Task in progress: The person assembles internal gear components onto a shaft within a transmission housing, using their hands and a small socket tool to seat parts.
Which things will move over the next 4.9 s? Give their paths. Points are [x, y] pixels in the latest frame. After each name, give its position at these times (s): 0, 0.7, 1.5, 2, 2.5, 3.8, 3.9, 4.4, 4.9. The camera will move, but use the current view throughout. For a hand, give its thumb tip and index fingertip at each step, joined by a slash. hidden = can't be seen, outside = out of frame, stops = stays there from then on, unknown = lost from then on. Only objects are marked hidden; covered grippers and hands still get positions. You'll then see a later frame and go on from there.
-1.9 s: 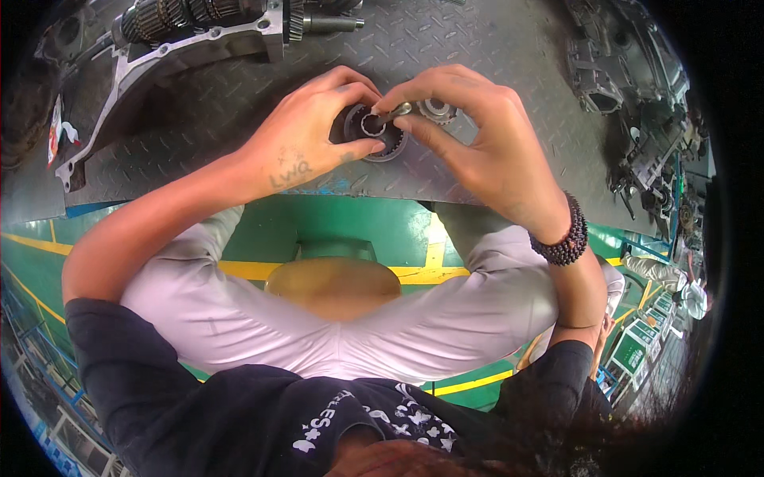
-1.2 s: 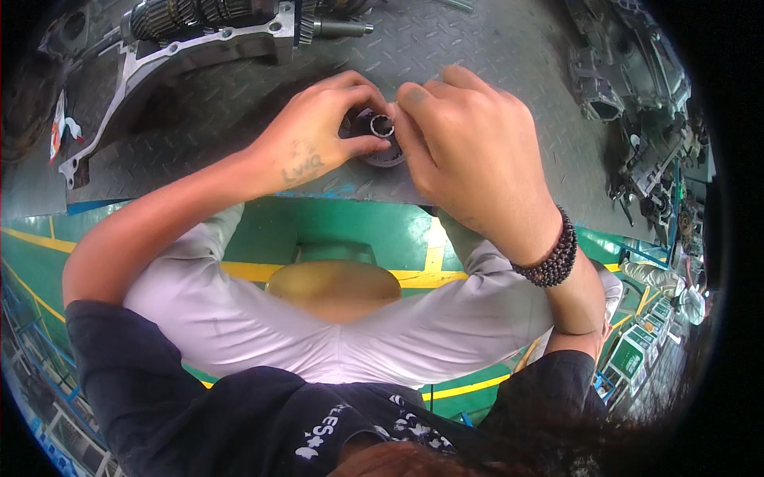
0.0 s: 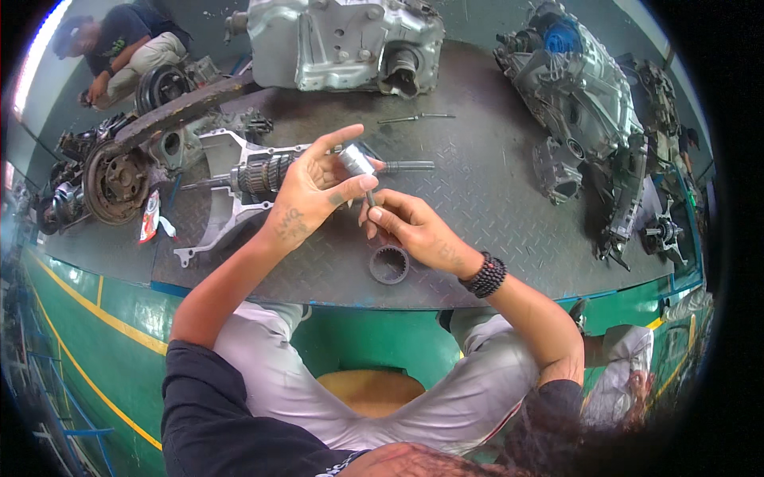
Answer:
chrome socket: [355, 161] [342, 165] [388, 137] [463, 121] hidden [499, 106] [498, 106] [469, 110] [458, 118]
long steel bolt: [371, 200] [358, 203] [398, 169] [467, 141] [495, 127] [500, 142] [500, 141] [476, 145] [466, 154]
dark toothed gear hub: [430, 243] [430, 243] [430, 243] [430, 243] [427, 195] [259, 28] [268, 31] [280, 23] [418, 236]
left hand: [369, 176]/[360, 129] [350, 167]/[366, 157] [356, 196]/[380, 190] [401, 261]/[411, 239] [426, 215]/[428, 162] [280, 26]/[249, 8] [284, 29]/[250, 12] [301, 31]/[267, 3] [418, 254]/[434, 211]
right hand: [371, 211]/[362, 221] [359, 215]/[350, 222] [401, 188]/[391, 192] [467, 157]/[457, 161] [493, 143]/[480, 147] [496, 156]/[483, 157] [495, 156]/[482, 157] [475, 158]/[462, 157] [461, 169]/[449, 172]

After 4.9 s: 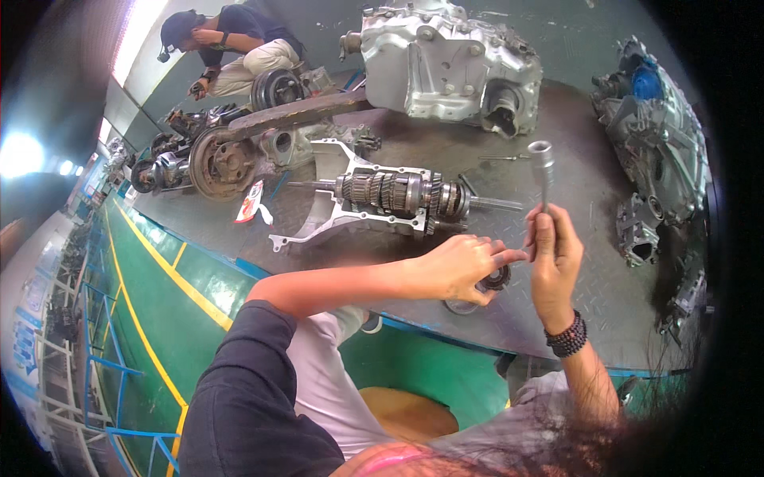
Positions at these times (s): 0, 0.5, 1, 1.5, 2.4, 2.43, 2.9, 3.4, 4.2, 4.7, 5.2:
chrome socket: [542, 162] [492, 179] [455, 228] [437, 249] [413, 265] [412, 265] [410, 275] [439, 264] [464, 296] [470, 296] [438, 281]
long steel bolt: [546, 199] [508, 210] [482, 243] [464, 259] [438, 271] [434, 271] [425, 283] [451, 276] [489, 265] [474, 275] hidden
left hand: [489, 291]/[511, 252] [502, 299]/[508, 261] [422, 247]/[427, 178] [438, 256]/[445, 237] [432, 264]/[425, 242] [431, 265]/[423, 243] [419, 247]/[421, 232] [456, 270]/[458, 251] [466, 308]/[464, 286] [466, 309]/[464, 288] [444, 294]/[453, 272]
right hand: [539, 213]/[529, 214] [514, 219]/[506, 222] [487, 246]/[481, 249] [473, 266]/[473, 260] [438, 284]/[448, 274] [437, 285]/[446, 275] [418, 303]/[438, 284] [457, 272]/[456, 261] [478, 256]/[477, 262] [468, 278]/[465, 268] [456, 278]/[455, 268]

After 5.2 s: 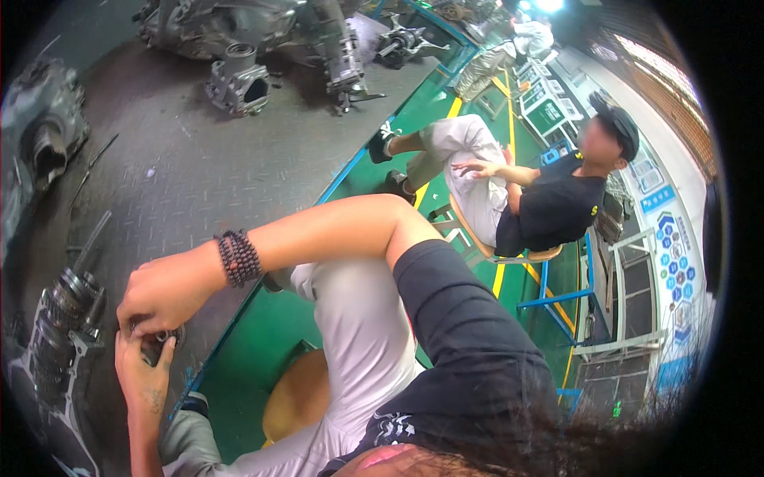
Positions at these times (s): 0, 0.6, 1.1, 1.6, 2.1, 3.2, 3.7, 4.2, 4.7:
chrome socket: [150, 345] [120, 325] [109, 333] [121, 342] [124, 337] [128, 300] [137, 283] [145, 268] [151, 280]
long steel bolt: hidden hidden hidden hidden [125, 331] [121, 282] [122, 287] [128, 272] [143, 269]
left hand: [166, 344]/[145, 323] [120, 325]/[108, 311] [102, 321]/[96, 308] [131, 343]/[94, 334] [139, 340]/[85, 323] [120, 321]/[101, 290] [119, 324]/[87, 292] [120, 326]/[91, 292] [124, 324]/[98, 291]
right hand: [142, 339]/[135, 330] [116, 307]/[139, 298] [100, 313]/[135, 317] [106, 339]/[110, 351] [102, 306]/[119, 350] [113, 288]/[115, 273] [112, 277]/[118, 272] [116, 265]/[119, 262] [124, 266]/[127, 260]

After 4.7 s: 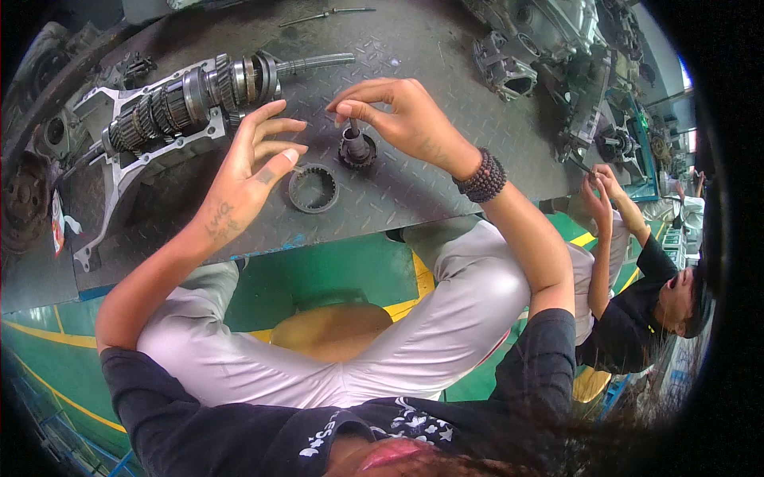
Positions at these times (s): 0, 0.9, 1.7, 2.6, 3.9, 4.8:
left hand: [293, 147]/[286, 101] [280, 154]/[282, 111] [271, 140]/[272, 101] [271, 141]/[270, 102] [266, 141]/[269, 102] [282, 155]/[284, 112]
right hand: [342, 106]/[341, 105] [355, 130]/[373, 128] [350, 120]/[358, 110] [348, 122]/[354, 113] [346, 128]/[348, 116] [344, 163]/[331, 152]

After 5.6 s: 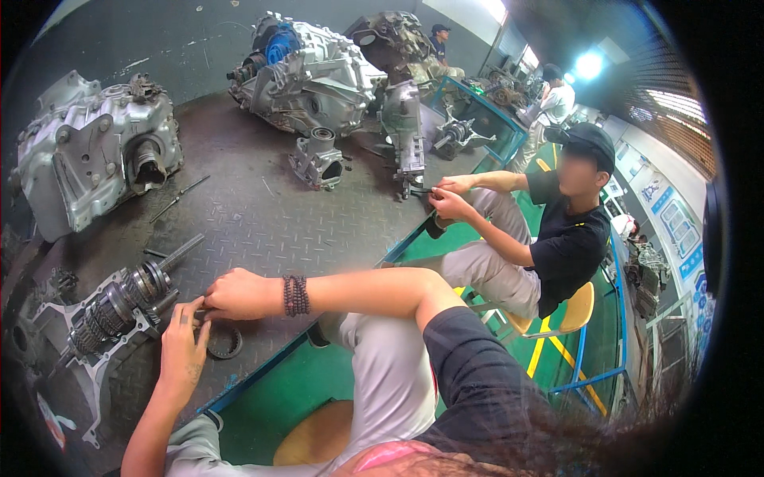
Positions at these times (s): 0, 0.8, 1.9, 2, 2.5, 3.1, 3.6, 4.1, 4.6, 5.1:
chrome socket: hidden [217, 312] [196, 317] [195, 322] hidden hidden [190, 324] [199, 332] [190, 329] [174, 320]
long steel bolt: hidden [204, 324] [202, 282] [195, 286] [177, 298] [170, 294] [183, 290] [189, 306] hidden hidden
dark toothed gear hub: hidden [233, 309] [202, 287] [196, 294] [182, 311] [180, 307] [187, 298] [192, 314] [194, 313] [189, 317]
left hand: [206, 323]/[202, 298] [203, 327]/[195, 325] [193, 316]/[189, 317] [199, 313]/[199, 326] [190, 326]/[209, 336] [184, 316]/[196, 312] [187, 315]/[150, 282] [205, 337]/[179, 280] [189, 329]/[174, 281] [165, 312]/[175, 284]
right hand: [212, 316]/[219, 303] [237, 321]/[223, 295] [216, 315]/[173, 249] [210, 317]/[174, 246] [194, 337]/[156, 268] [179, 308]/[162, 295] [179, 311]/[167, 294] [180, 326]/[181, 323] [174, 290]/[173, 311] [176, 298]/[172, 319]

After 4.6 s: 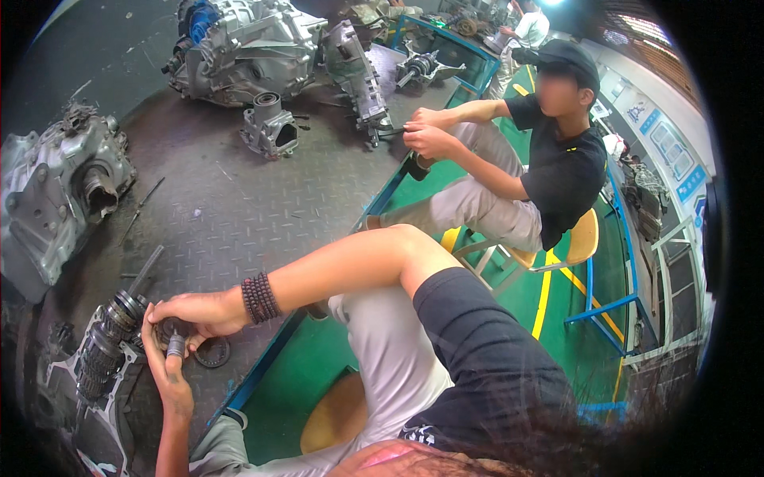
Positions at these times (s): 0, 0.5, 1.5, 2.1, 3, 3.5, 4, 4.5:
chrome socket: [175, 347] [159, 342] [163, 346] [168, 324] [162, 328] [164, 319] [159, 324] [151, 322]
left hand: [169, 352]/[149, 301] [148, 337]/[152, 304] [152, 340]/[149, 298] [183, 325]/[168, 301] [174, 332]/[158, 301] [161, 335]/[157, 310] [148, 329]/[152, 308] [139, 330]/[149, 312]
right hand: [149, 312]/[156, 332] [155, 319]/[158, 341] [148, 327]/[158, 318] [151, 307]/[160, 329] [154, 318]/[158, 339] [157, 316]/[162, 345] [151, 313]/[155, 335] [164, 345]/[151, 334]

